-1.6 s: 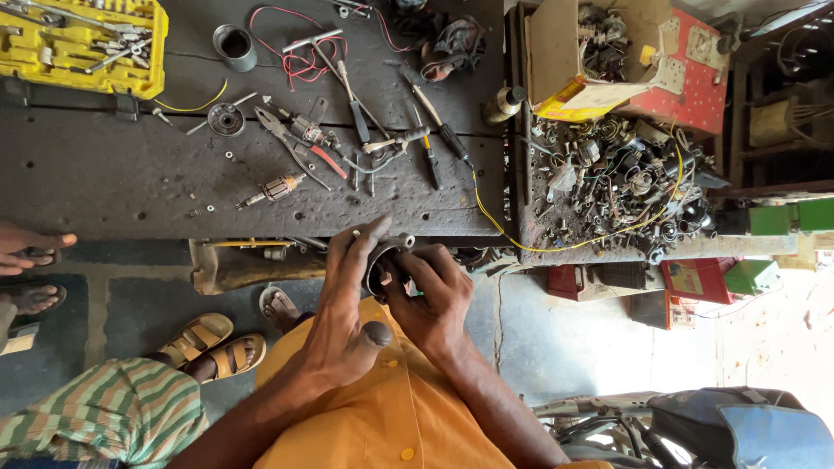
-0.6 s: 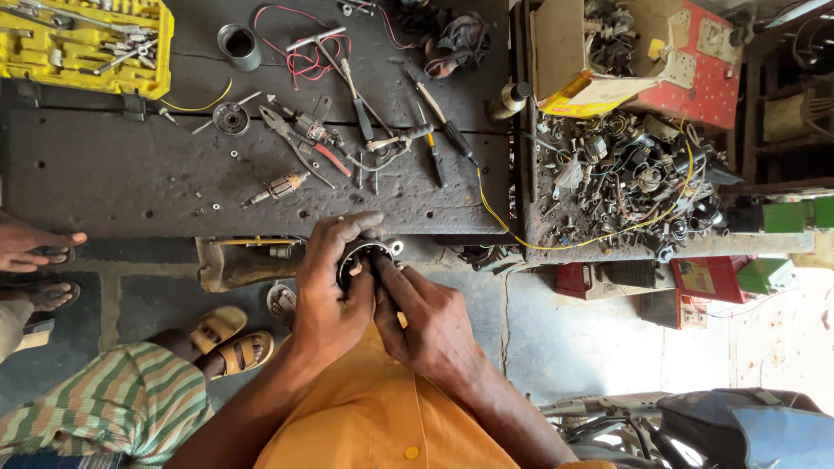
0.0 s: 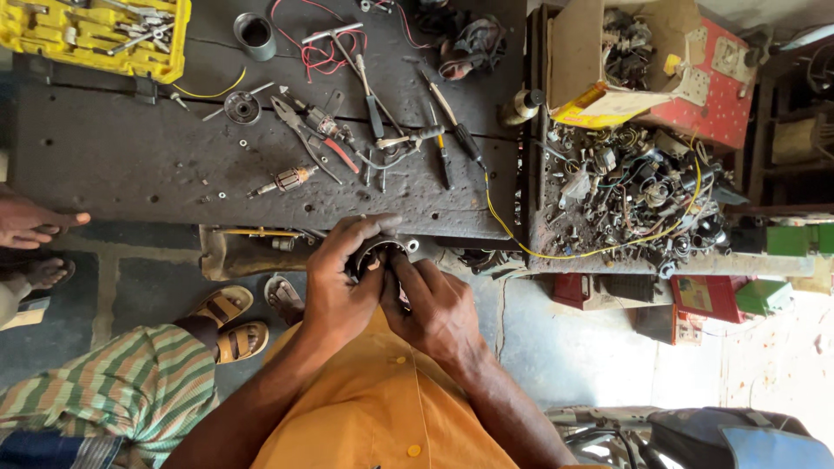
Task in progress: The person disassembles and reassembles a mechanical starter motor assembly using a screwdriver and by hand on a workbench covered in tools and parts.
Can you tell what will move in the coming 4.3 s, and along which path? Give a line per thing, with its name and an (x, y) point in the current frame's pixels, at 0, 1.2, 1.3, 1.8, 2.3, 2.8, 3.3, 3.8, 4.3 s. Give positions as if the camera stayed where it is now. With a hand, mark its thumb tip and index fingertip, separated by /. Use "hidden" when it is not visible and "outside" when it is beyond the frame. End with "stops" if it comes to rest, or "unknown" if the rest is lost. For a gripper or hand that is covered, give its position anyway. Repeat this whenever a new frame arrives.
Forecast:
round metal starter motor end housing: (382, 261) (247, 243) (242, 241) (243, 241) (242, 235) (239, 234) (240, 232) (250, 230) (245, 227)
green-handled screwdriver: hidden (452, 217) (444, 220) (352, 275) (340, 279) (335, 262) stops
left hand: (375, 259)/(392, 220) (248, 239)/(234, 206) (241, 235)/(230, 201) (238, 236)/(231, 197) (239, 231)/(231, 190) (235, 233)/(230, 187) (235, 227)/(235, 182) (246, 226)/(245, 187) (242, 225)/(243, 188)
right hand: (390, 281)/(396, 253) (459, 223)/(468, 208) (462, 228)/(474, 213) (388, 295)/(405, 287) (369, 310)/(388, 303) (378, 303)/(386, 270) (363, 291)/(380, 243) (362, 296)/(376, 253) (356, 297)/(373, 256)

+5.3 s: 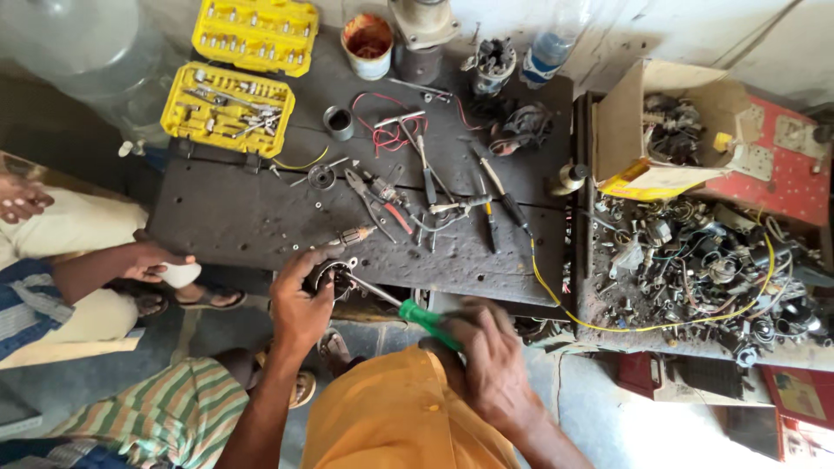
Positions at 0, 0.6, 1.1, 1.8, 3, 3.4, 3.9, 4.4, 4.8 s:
round metal starter motor end housing: (332, 278) (328, 272) (327, 272) (399, 265) (412, 262) stops
green-handled screwdriver: (409, 310) (408, 311) (416, 327) (441, 307) (449, 295) (448, 296) (442, 295) (444, 291) (451, 293)
left hand: (328, 276)/(335, 248) (324, 277)/(330, 245) (327, 278)/(344, 246) (397, 266)/(405, 233) (421, 277)/(412, 245) stops
right hand: (425, 345)/(451, 311) (428, 350)/(449, 317) (431, 355)/(434, 319) (444, 323)/(442, 304) (454, 316)/(452, 302) (447, 321)/(446, 306) (448, 313)/(448, 303) (448, 299)/(453, 296) (448, 290)/(450, 293)

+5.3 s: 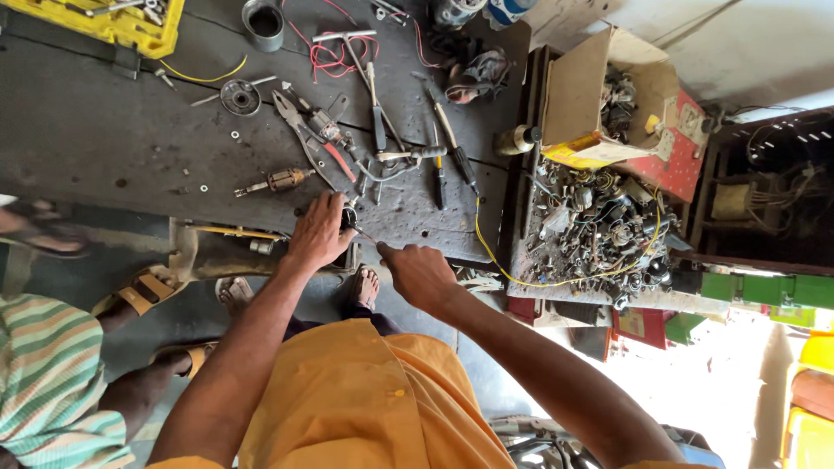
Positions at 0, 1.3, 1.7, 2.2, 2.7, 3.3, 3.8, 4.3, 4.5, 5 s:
round metal starter motor end housing: (345, 219) (327, 261) (320, 274) (313, 313) (86, 383) (204, 340) (295, 295) (307, 300) (311, 299) (311, 294)
green-handled screwdriver: (378, 244) (406, 183) stops
left hand: (352, 234)/(339, 199) (345, 272)/(315, 244) (328, 297)/(313, 259) (336, 340)/(313, 291) (135, 382)/(73, 357) (179, 312)/(197, 305) (310, 291)/(305, 276) (321, 298)/(317, 282) stops
right hand: (388, 265)/(386, 251) (369, 234)/(378, 213) (336, 274)/(337, 256) (325, 266)/(328, 264) (169, 233)/(149, 222) (212, 269)/(212, 256) (322, 283)/(327, 274) (323, 292)/(329, 285) (327, 291)/(336, 282) (330, 286)/(341, 269)

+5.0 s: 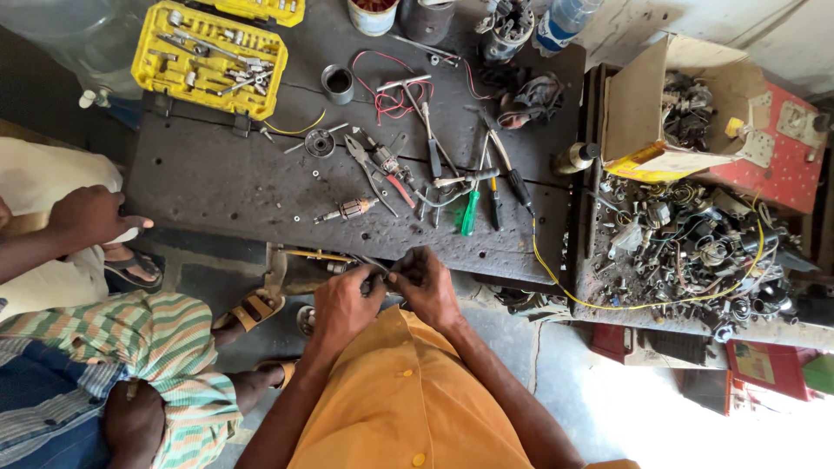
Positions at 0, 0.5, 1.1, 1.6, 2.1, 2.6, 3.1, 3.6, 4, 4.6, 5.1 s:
round metal starter motor end housing: (374, 283) (381, 287) (380, 262) (374, 261) (426, 262) (395, 273) (389, 252) (400, 251) (389, 254) (392, 253) (363, 235)
left hand: (385, 280)/(379, 270) (373, 266)/(382, 270) (394, 281)/(372, 225) (408, 276)/(358, 231) (414, 297)/(401, 236) (404, 295)/(392, 235) (393, 276)/(385, 260) (402, 271)/(382, 246) (416, 285)/(396, 246) (372, 265)/(389, 236) (388, 262)/(363, 207)
right hand: (392, 277)/(402, 263) (392, 271)/(392, 259) (436, 269)/(437, 259) (425, 278)/(427, 268) (451, 241)/(436, 230) (439, 236)/(433, 227) (410, 275)/(404, 253) (413, 268)/(412, 246) (430, 271)/(436, 250) (463, 255)/(471, 239) (458, 267)/(463, 256)

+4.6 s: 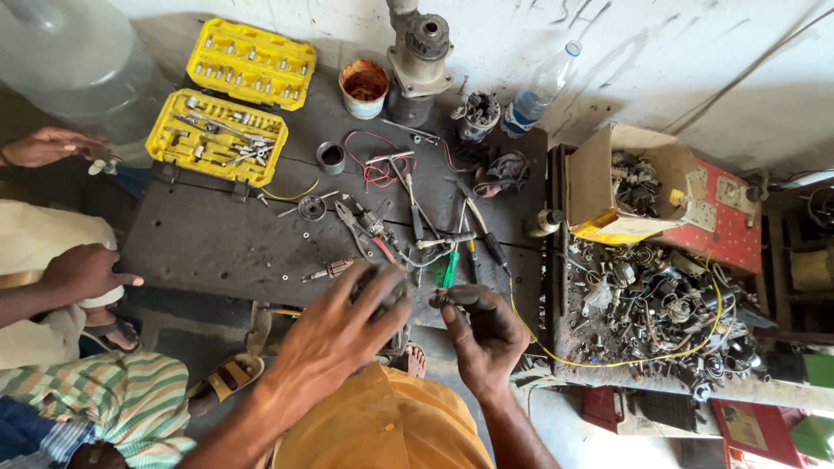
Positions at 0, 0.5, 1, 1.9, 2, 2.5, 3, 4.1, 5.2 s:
round metal starter motor end housing: (387, 306) (363, 290) (385, 312) (377, 292) (382, 286) (387, 291) (388, 296) (393, 305) (378, 312)
left hand: (368, 317)/(386, 290) (383, 315)/(365, 266) (384, 335)/(374, 293) (373, 322)/(360, 293) (375, 319)/(362, 294) (384, 321)/(365, 290) (385, 325)/(370, 291) (394, 331)/(376, 300) (392, 342)/(382, 290)
right hand: (449, 310)/(456, 296) (444, 324)/(449, 314) (401, 327)/(405, 307) (401, 338)/(411, 299) (386, 351)/(407, 312) (406, 307)/(403, 284) (402, 311)/(396, 295) (402, 313)/(407, 292) (397, 349)/(391, 311)

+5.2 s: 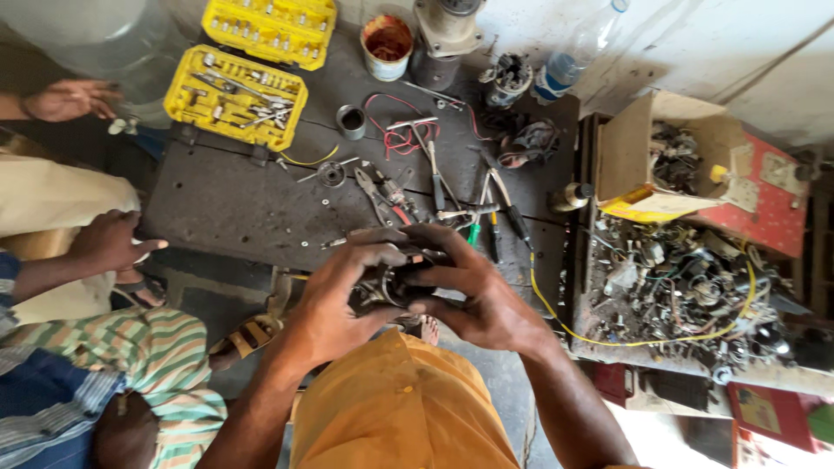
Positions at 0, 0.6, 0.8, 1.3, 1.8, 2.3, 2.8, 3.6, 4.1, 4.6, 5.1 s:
round metal starter motor end housing: (390, 279) (406, 269) (404, 270) (404, 264) (372, 260) (376, 271) (371, 270) (335, 298) (301, 308) (273, 360) (284, 352)
left hand: (406, 309)/(394, 256) (397, 299)/(401, 245) (394, 307)/(399, 266) (400, 298)/(402, 266) (379, 278)/(370, 265) (372, 290)/(365, 266) (381, 306)/(367, 267) (337, 289)/(297, 222) (293, 311)/(284, 291) (268, 361)/(256, 349) (276, 353)/(266, 340)
right hand: (411, 317)/(404, 278) (416, 306)/(411, 279) (417, 303)/(409, 283) (422, 295)/(451, 262) (384, 279)/(394, 255) (377, 273)/(388, 255) (378, 272)/(390, 244) (358, 291)/(316, 254) (379, 244)/(386, 217) (378, 227)/(391, 198) (383, 209)/(396, 200)

